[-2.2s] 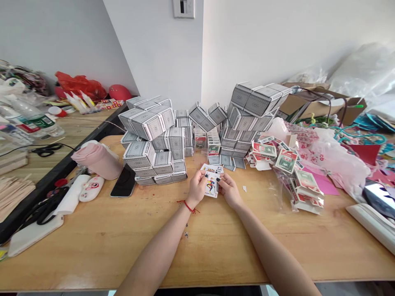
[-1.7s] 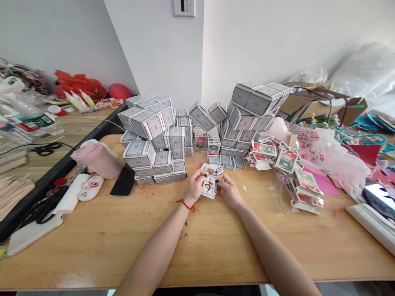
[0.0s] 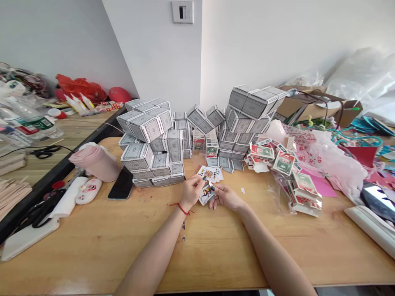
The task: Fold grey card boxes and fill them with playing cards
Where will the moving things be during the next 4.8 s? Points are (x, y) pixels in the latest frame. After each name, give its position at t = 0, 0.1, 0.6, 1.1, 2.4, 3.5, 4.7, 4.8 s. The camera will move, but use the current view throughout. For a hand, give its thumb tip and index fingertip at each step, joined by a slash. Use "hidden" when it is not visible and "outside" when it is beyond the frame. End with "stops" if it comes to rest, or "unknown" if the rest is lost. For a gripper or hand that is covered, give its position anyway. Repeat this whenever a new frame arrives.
grey-backed joker playing cards: (207, 192) (208, 191) (209, 189) (209, 188) (211, 178) (209, 186) stops
left hand: (205, 181)/(207, 186) (208, 182)/(209, 185) (211, 183)/(212, 184) (210, 182)/(212, 184) (207, 180)/(205, 182) (206, 179)/(209, 177) stops
right hand: (212, 188)/(208, 192) (212, 186)/(208, 189) (210, 186)/(208, 191) (210, 188)/(208, 191) (214, 182)/(214, 178) (214, 183)/(214, 181) stops

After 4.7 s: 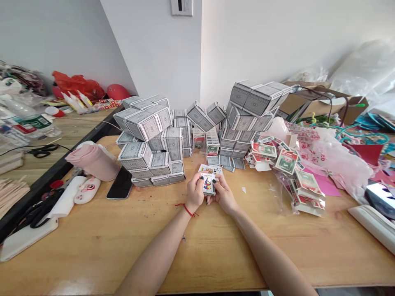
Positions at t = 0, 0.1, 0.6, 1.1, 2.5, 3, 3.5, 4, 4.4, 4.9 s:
left hand: (202, 180)/(208, 176) (202, 180)/(208, 176) (202, 181)/(207, 178) (204, 180)/(207, 177) (208, 181)/(210, 182) (209, 179)/(211, 176) (211, 181)/(211, 180) (211, 180)/(211, 182) (211, 181)/(210, 183) (213, 181)/(214, 182)
right hand: (213, 182)/(213, 180) (213, 183)/(214, 182) (213, 184)/(212, 180) (214, 182)/(212, 179) (213, 185)/(207, 184) (212, 186)/(207, 185) (210, 189)/(207, 192) (209, 189)/(205, 193) (208, 187)/(208, 194) (209, 188)/(206, 187)

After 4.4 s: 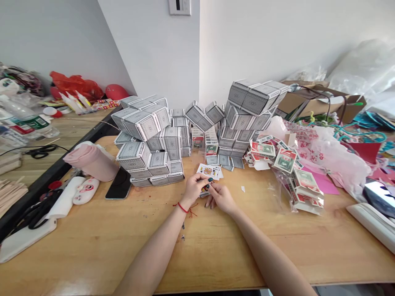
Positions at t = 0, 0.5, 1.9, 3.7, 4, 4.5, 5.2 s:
grey-backed joker playing cards: (206, 188) (207, 186) (211, 182) (213, 177) stops
left hand: (210, 180)/(209, 182) (212, 180)/(213, 181) (207, 178)/(209, 184) (212, 180)/(211, 174) (211, 179)/(211, 180) (210, 181)/(210, 185) (208, 177)/(212, 187)
right hand: (207, 186)/(207, 193) (208, 188)/(205, 187) (215, 181)/(213, 182) (219, 179)/(214, 173) (218, 181)/(215, 173) (221, 180)/(217, 172) (221, 178)/(218, 173)

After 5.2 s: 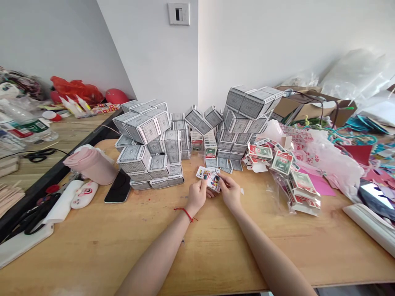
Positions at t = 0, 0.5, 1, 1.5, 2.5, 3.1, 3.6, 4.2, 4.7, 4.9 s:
left hand: (208, 179)/(211, 189) (213, 183)/(217, 185) (213, 185)/(217, 187) (217, 190)/(214, 188) (213, 190)/(213, 174) (215, 192)/(215, 174) (211, 191)/(212, 173) (212, 192)/(213, 175) stops

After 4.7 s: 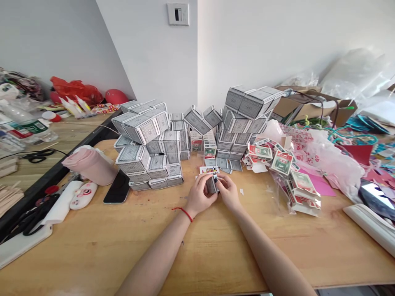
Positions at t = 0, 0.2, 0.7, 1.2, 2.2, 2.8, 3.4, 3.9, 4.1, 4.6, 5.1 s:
grey-backed joker playing cards: (212, 184) (212, 184) (212, 186) (214, 186) (214, 186) (214, 186) (215, 186) (220, 183) (218, 184) (219, 183) (215, 182)
left hand: (214, 194)/(214, 177) (213, 193)/(213, 177) (214, 194)/(214, 179) (216, 195)/(217, 179) (217, 195)/(215, 178) (217, 195)/(214, 178) (216, 195)/(214, 178) (212, 185)/(211, 173) (211, 184)/(214, 175) (215, 192)/(218, 180) (215, 193)/(212, 174)
right hand: (216, 181)/(216, 177) (216, 182)/(215, 178) (215, 182)/(216, 179) (216, 182)/(220, 179) (218, 182)/(220, 179) (216, 183)/(212, 177) (215, 185)/(211, 176) (214, 185)/(217, 172) (211, 190)/(216, 172) (212, 190)/(218, 171) (220, 183)/(218, 170)

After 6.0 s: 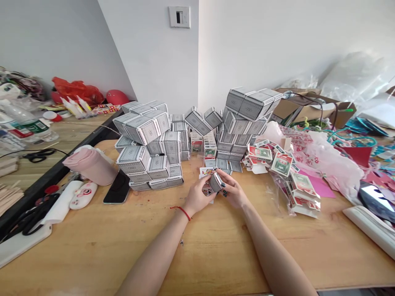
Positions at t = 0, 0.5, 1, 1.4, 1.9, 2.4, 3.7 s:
right hand: (223, 184)/(217, 171) (220, 182)/(217, 173) (218, 184)/(214, 175) (217, 182)/(213, 175) (217, 183)/(212, 181) (216, 184)/(213, 183) (216, 183)/(216, 187)

